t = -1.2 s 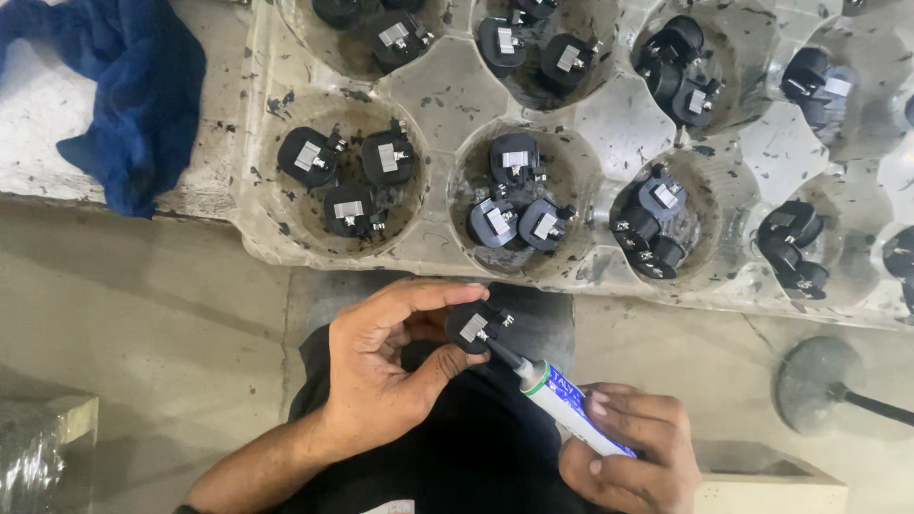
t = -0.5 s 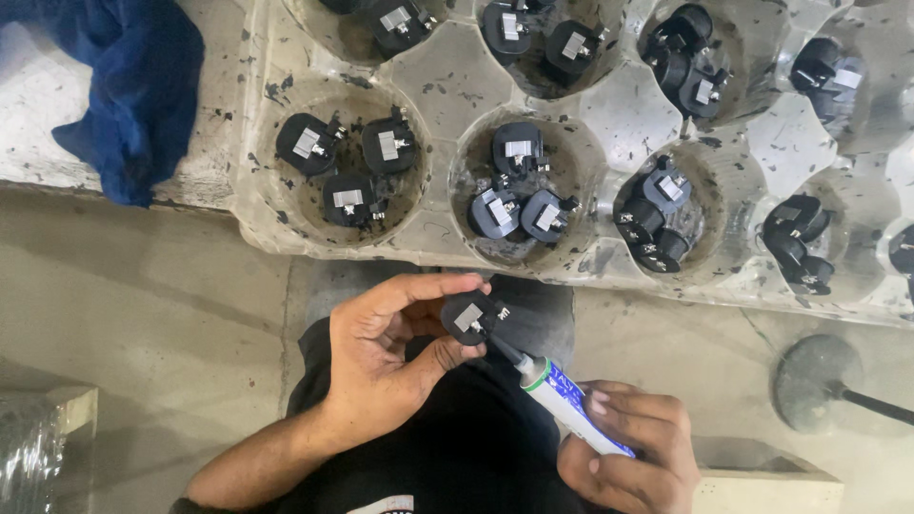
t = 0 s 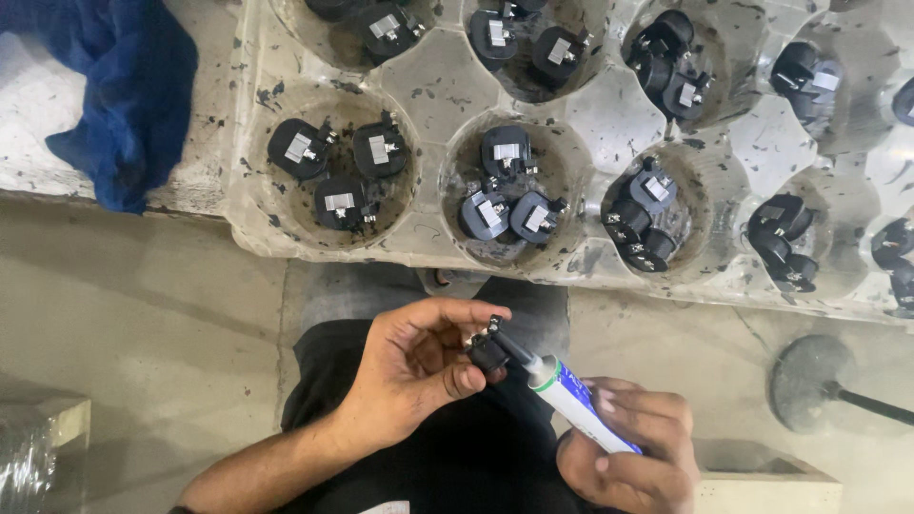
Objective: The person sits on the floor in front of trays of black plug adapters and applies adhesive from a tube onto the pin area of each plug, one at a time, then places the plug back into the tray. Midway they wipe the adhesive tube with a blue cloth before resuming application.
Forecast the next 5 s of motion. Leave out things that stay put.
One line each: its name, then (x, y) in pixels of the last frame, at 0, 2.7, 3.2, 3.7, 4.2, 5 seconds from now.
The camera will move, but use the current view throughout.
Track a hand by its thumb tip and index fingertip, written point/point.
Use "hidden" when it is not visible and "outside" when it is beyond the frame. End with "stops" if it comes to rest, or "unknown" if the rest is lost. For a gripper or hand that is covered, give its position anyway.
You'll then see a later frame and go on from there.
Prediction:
white and blue adhesive tube: (568, 398) (596, 383) (538, 400) (556, 412) (601, 405) (605, 371)
black plug adapter: hidden hidden (363, 387) (456, 347) (509, 342) (511, 299)
left hand: (483, 379)/(499, 314) outside (391, 414)/(373, 327) (463, 361)/(460, 303) (509, 368)/(515, 305) (520, 331)/(521, 267)
right hand: (587, 399)/(614, 447) (600, 402)/(636, 434) (543, 419)/(592, 448) (578, 420)/(616, 454) (630, 410)/(654, 453) (637, 373)/(664, 413)

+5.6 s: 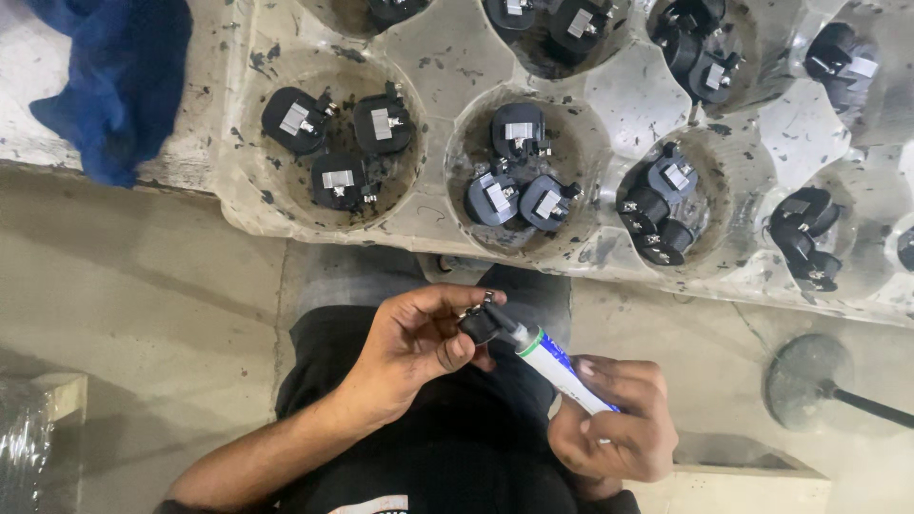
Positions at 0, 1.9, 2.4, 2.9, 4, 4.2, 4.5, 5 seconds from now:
white and blue adhesive tube: (556, 367) (606, 370) (607, 372) (620, 389) (557, 417) (558, 402) (554, 384) (548, 378)
black plug adapter: hidden hidden hidden hidden (418, 374) (429, 329) (439, 315) (455, 307)
left hand: (465, 341)/(483, 297) (603, 49)/outside unknown
right hand: (586, 369)/(598, 415) (613, 378)/(639, 418) (618, 379)/(643, 418) (627, 398)/(651, 436) (577, 429)/(614, 457) (585, 405)/(612, 445) (562, 384)/(598, 421) (569, 389)/(592, 419)

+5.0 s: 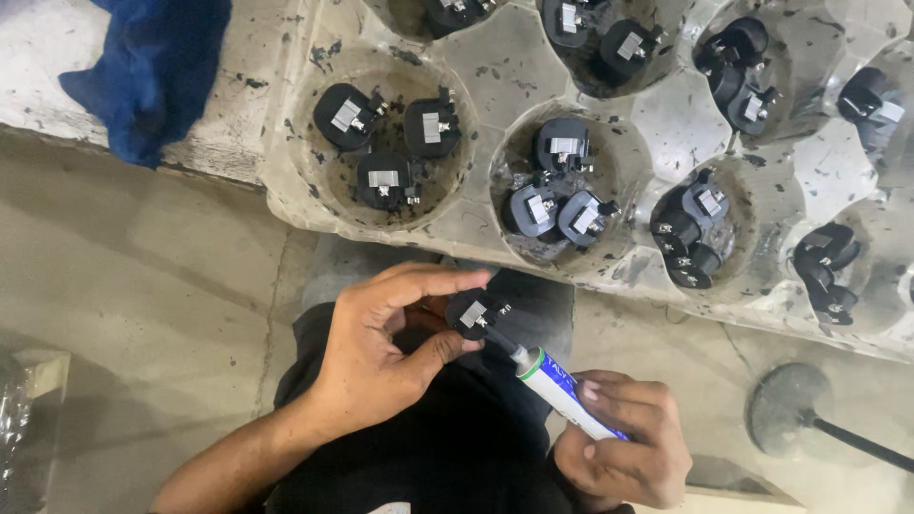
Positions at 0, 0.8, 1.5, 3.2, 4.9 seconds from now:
white and blue adhesive tube: (558, 390) (564, 376) (586, 374) (552, 369) (582, 388)
black plug adapter: (473, 313) (477, 294) (492, 307) (471, 314) hidden
left hand: (461, 339)/(483, 278) (478, 325)/(487, 264) (484, 330)/(497, 279) (446, 317)/(476, 290) unknown
right hand: (579, 402)/(600, 434) (587, 388)/(608, 418) (600, 374)/(634, 414) (576, 378)/(595, 413) (595, 409)/(617, 435)

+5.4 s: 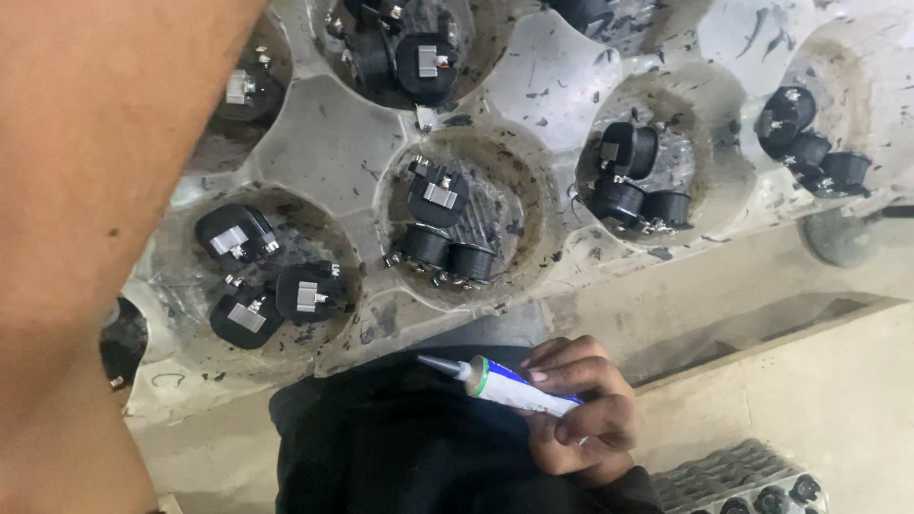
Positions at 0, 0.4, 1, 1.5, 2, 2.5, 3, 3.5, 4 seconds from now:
white and blue adhesive tube: (510, 388) (515, 398) (561, 385) (538, 397) (508, 399) (496, 406) (498, 400) (501, 393) (506, 391)
black plug adapter: hidden hidden (362, 494) (373, 404) (366, 386) (370, 378) (366, 366) (401, 381) (388, 376)
right hand: (530, 404)/(570, 424) (523, 405)/(572, 430) (558, 397)/(611, 408) (533, 390)/(585, 408) (536, 405)/(567, 420) (527, 411)/(554, 434) (518, 404)/(552, 431) (519, 393)/(555, 429) (522, 384)/(557, 425)

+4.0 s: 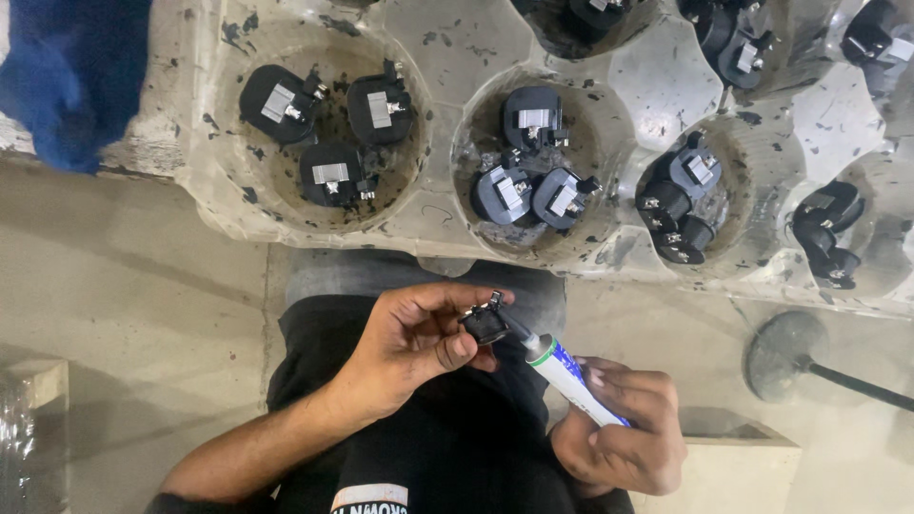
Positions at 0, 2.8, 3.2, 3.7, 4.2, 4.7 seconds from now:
white and blue adhesive tube: (568, 380) (665, 386) (600, 411) (548, 385) (538, 386) (539, 391)
black plug adapter: hidden hidden (454, 382) (454, 336) (443, 324) (445, 321)
right hand: (591, 378)/(608, 425) (662, 399)/(689, 426) (608, 414)/(648, 441) (570, 399)/(596, 427) (555, 392)/(580, 427) (558, 397)/(581, 430)

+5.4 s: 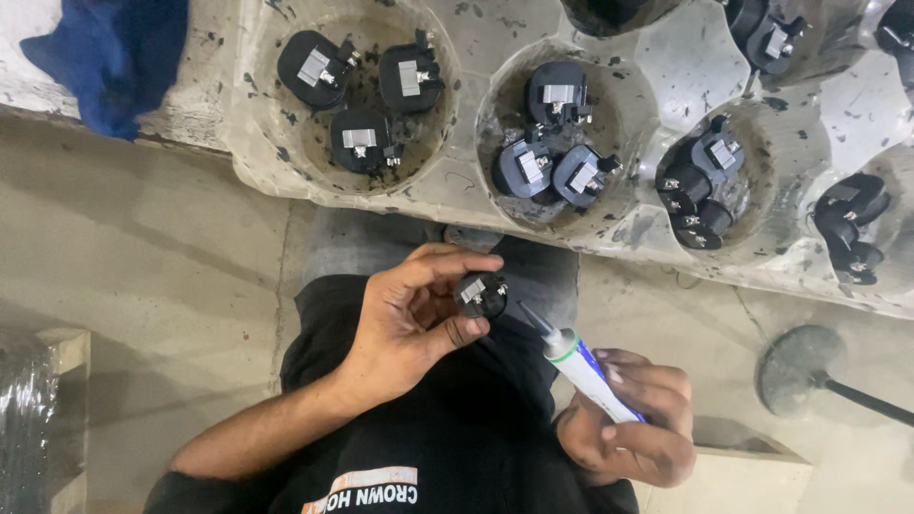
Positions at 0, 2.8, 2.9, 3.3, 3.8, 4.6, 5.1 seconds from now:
white and blue adhesive tube: (586, 374) (577, 336) (552, 331) (417, 355) (384, 304) (373, 257) (349, 273)
blue cloth: (108, 57) (108, 57) (108, 57) (144, 7) (200, 84) (312, 256) (286, 274)
right hand: (601, 380)/(626, 413) (578, 341)/(611, 373) (550, 339)/(590, 365) (436, 362)/(481, 381) (390, 313)/(438, 328) (383, 271)/(394, 249) (351, 294)/(356, 252)

